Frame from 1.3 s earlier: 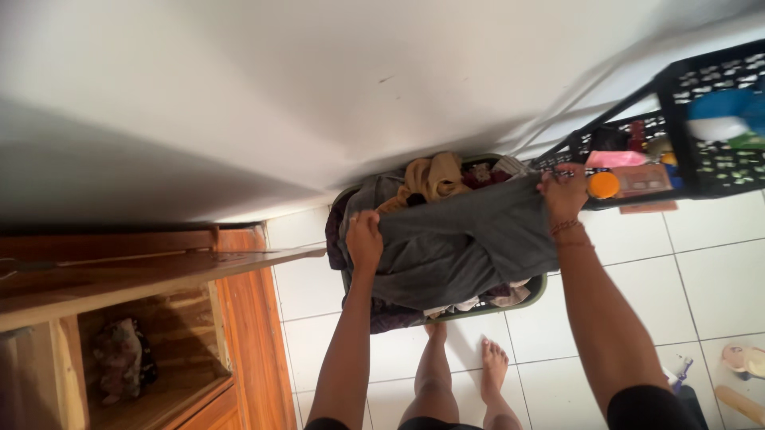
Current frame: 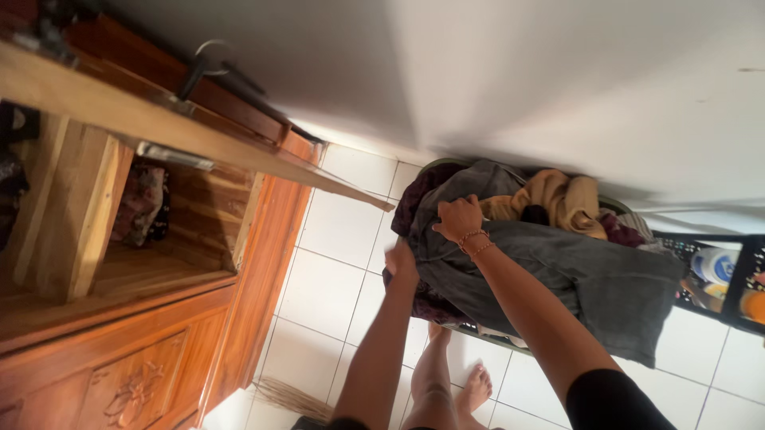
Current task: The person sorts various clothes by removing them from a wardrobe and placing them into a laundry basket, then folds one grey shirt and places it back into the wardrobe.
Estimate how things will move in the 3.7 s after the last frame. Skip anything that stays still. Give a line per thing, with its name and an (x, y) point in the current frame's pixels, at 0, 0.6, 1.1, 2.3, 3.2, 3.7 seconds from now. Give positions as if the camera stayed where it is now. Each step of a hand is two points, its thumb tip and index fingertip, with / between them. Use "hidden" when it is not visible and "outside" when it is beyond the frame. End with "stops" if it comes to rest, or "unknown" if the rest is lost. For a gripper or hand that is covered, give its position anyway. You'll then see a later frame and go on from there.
dark grey shirt: (544, 275) (558, 268) (590, 239) (605, 219) (590, 235) (652, 248)
left hand: (399, 239)/(398, 240) (403, 254)/(404, 246) (571, 307)/(579, 264) (507, 160)/(480, 149) (621, 167)/(602, 150) (703, 293)/(682, 251)
right hand: (434, 229)/(449, 221) (437, 205)/(427, 196) (631, 211)/(629, 191) (524, 243)/(522, 234) (629, 256)/(649, 242) (656, 245)/(623, 232)

